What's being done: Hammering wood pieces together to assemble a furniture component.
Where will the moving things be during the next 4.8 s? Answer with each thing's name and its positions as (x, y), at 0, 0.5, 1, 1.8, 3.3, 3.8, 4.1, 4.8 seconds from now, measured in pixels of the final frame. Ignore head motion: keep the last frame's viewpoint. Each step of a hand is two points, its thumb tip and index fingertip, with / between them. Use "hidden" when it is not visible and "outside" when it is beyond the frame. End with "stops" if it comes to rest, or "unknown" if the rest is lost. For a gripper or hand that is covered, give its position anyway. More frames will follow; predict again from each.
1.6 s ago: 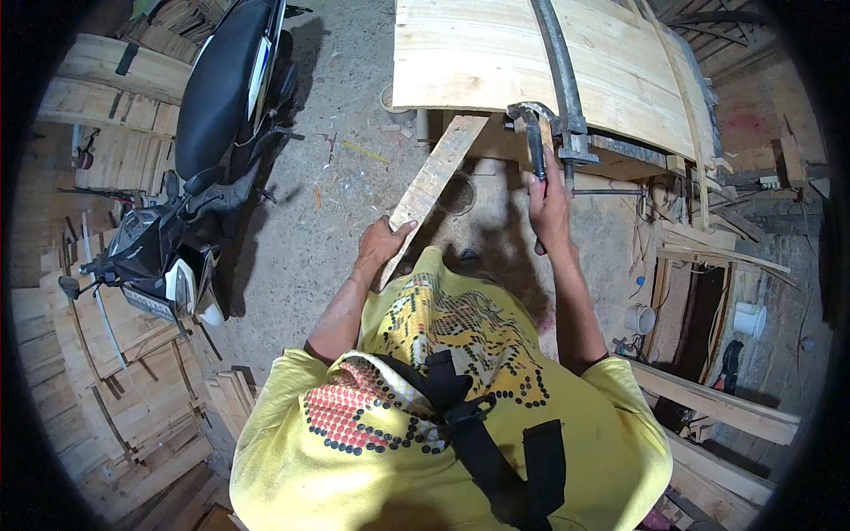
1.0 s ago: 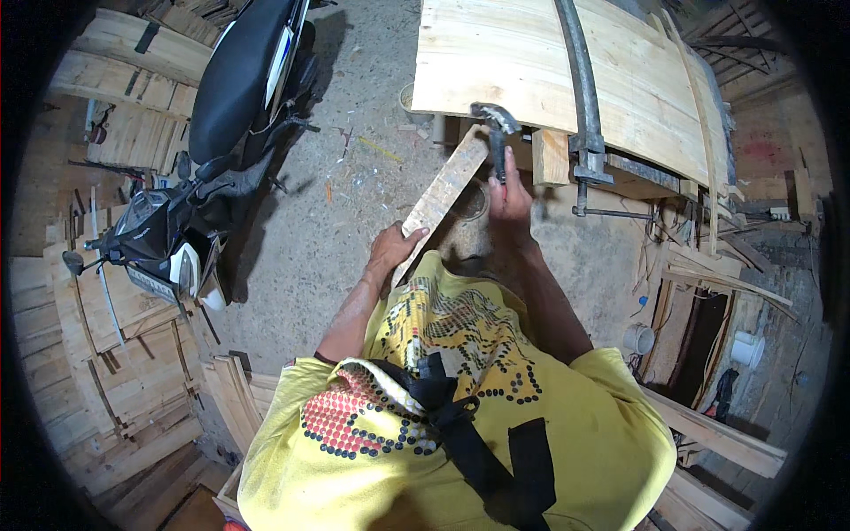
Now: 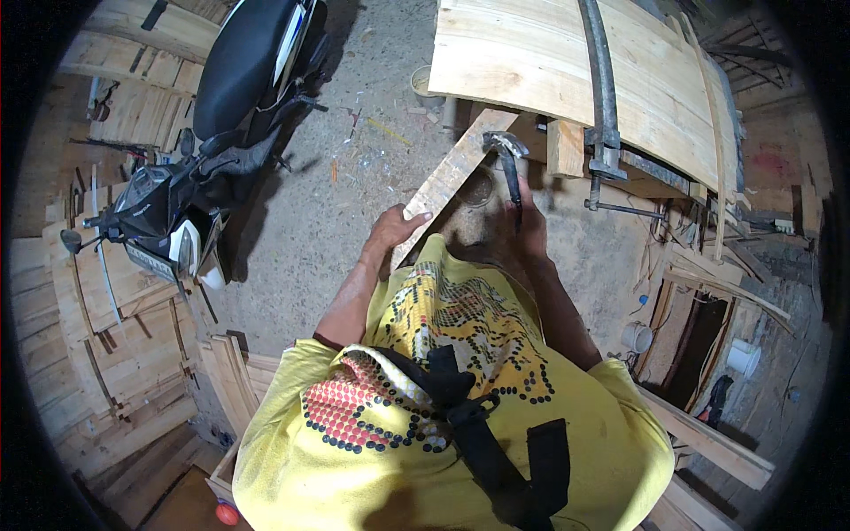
claw hammer with red and black handle: (511, 177) (463, 193) (385, 188) (416, 158) (313, 177) (348, 136) (333, 158) (389, 87)
long tapered wooden slat: (441, 189) (353, 212) (354, 180) (144, 194) (193, 251) (185, 273) (188, 277) (180, 300)
left hand: (428, 221)/(406, 216) (362, 246)/(349, 244) (366, 201)/(352, 203) (152, 175)/(158, 162) (137, 283)/(141, 259) (129, 322)/(129, 300) (130, 336)/(129, 313) (126, 382)/(122, 359)
right hand: (508, 206)/(518, 176) (475, 218)/(471, 185) (416, 217)/(401, 180) (433, 194)/(432, 144) (337, 230)/(319, 177) (353, 200)/(350, 139) (351, 216)/(338, 168) (394, 137)/(398, 79)

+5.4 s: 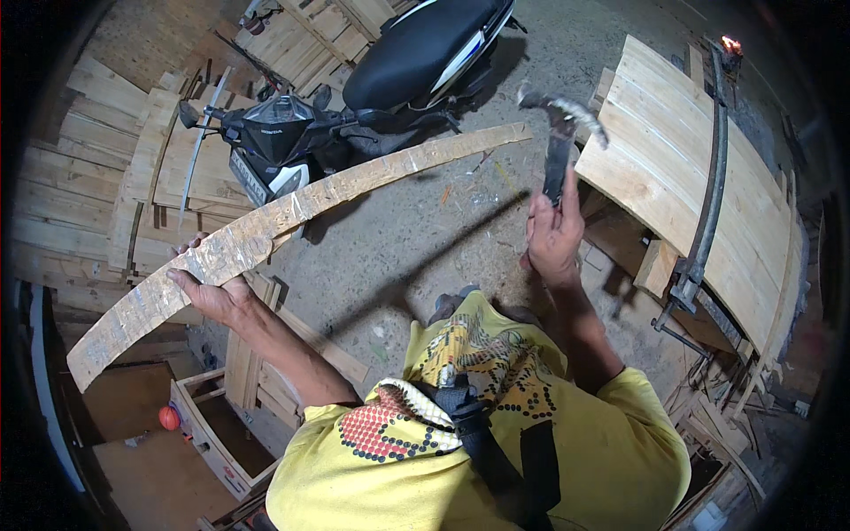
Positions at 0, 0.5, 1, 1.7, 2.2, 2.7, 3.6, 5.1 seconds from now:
claw hammer with red and black handle: (556, 162) (663, 173) (750, 400) (630, 339) (573, 225) (616, 226) (623, 209) (631, 204)
long tapered wooden slat: (272, 223) (300, 68) (695, 66) (656, 182) (645, 187) stops
left hand: (167, 273)/(175, 247) (221, 58)/(246, 27) (715, 23)/(715, 10) (653, 159)/(678, 161) (650, 156)/(675, 160) (654, 144)/(681, 152) stops
right hand: (543, 198)/(566, 166) (619, 180)/(633, 182) (743, 367)/(745, 372) (639, 321)/(624, 326) (572, 199)/(566, 224) (592, 188)/(601, 225) (599, 187)/(608, 218) (611, 181)/(626, 207)

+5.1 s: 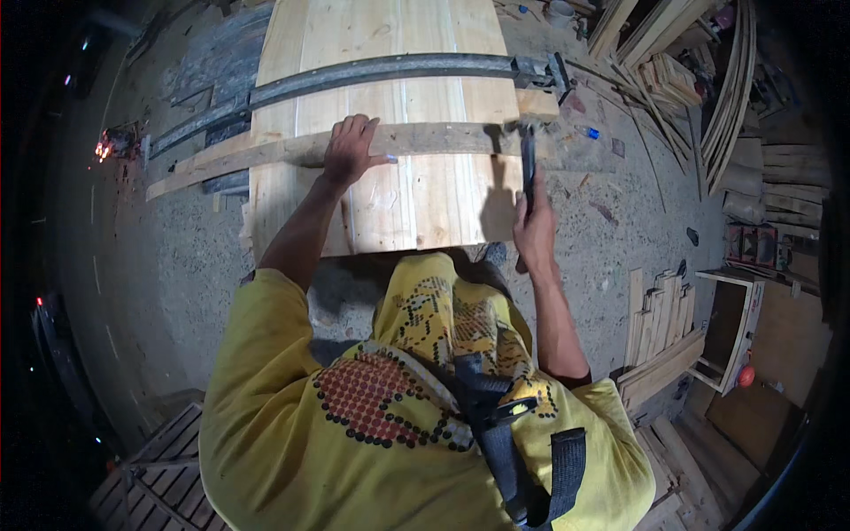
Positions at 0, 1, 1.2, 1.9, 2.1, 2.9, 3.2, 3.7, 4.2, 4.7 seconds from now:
claw hammer with red and black handle: (529, 170) (428, 150) (552, 145) (608, 203) (516, 137) (528, 176) (558, 236) (479, 106) (345, 118) (321, 146)
left hand: (389, 163)/(377, 121) (395, 170)/(380, 127) (394, 161)/(379, 115) (396, 166)/(380, 116) (394, 161)/(379, 113) (391, 158)/(372, 117) (289, 187)/(280, 185) (252, 152)/(267, 165) (274, 144)/(285, 151) (276, 145)/(281, 149)
right hand: (521, 200)/(533, 173) (444, 187)/(442, 151) (472, 168)/(507, 124) (546, 195)/(580, 172) (508, 188)/(524, 156) (525, 211)/(535, 184) (550, 261)/(560, 240) (418, 180)/(490, 128) (346, 176)/(347, 132) (331, 183)/(333, 144)

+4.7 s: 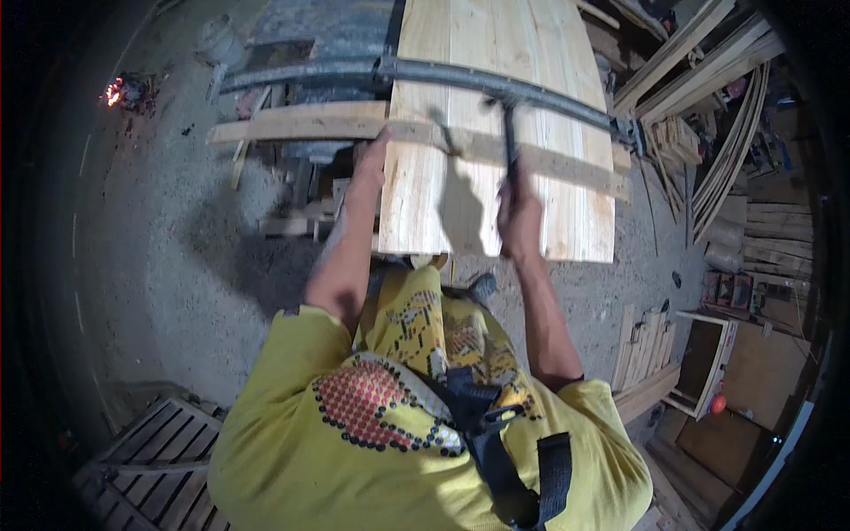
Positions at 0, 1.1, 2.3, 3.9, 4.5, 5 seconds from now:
claw hammer with red and black handle: (511, 146) (588, 75) (544, 252) hidden hidden (646, 74)
left hand: (387, 124)/(378, 130) (399, 124)/(376, 138) (386, 124)/(384, 139) (674, 222)/(669, 220) (656, 118)/(647, 121) (616, 76)/(611, 79)
right hand: (509, 183)/(526, 150) (546, 130)/(585, 93) (528, 283)/(540, 265) (628, 322)/(633, 319) (651, 187)/(653, 179) (643, 81)/(641, 78)

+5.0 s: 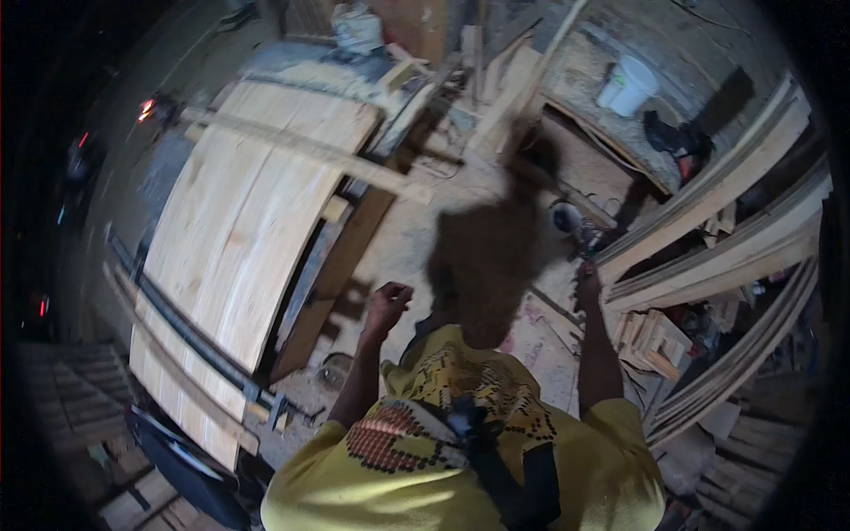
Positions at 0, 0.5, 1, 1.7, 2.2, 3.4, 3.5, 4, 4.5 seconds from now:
claw hammer with red and black handle: (586, 259) (564, 126) (582, 114) stops
long metal bar clamp: (186, 332) (186, 332) (186, 332) (186, 332) (186, 332) (186, 332) (186, 332) (215, 325) (212, 342)
left hand: (410, 290)/(409, 291) (365, 352)/(368, 356) (453, 406)/(453, 406) (406, 423)/(410, 424) (422, 416)/(430, 416) (267, 436)/(262, 439) (244, 394)/(232, 397) (247, 345)/(220, 347) (252, 362)/(222, 361)
right hand: (580, 269)/(582, 262) (577, 150)/(581, 146) (488, 185)/(485, 174) (362, 113)/(367, 112) (301, 93)/(316, 100) (305, 305)/(299, 306) (339, 361)/(322, 356) (345, 408)/(341, 411) (358, 408)/(360, 396)

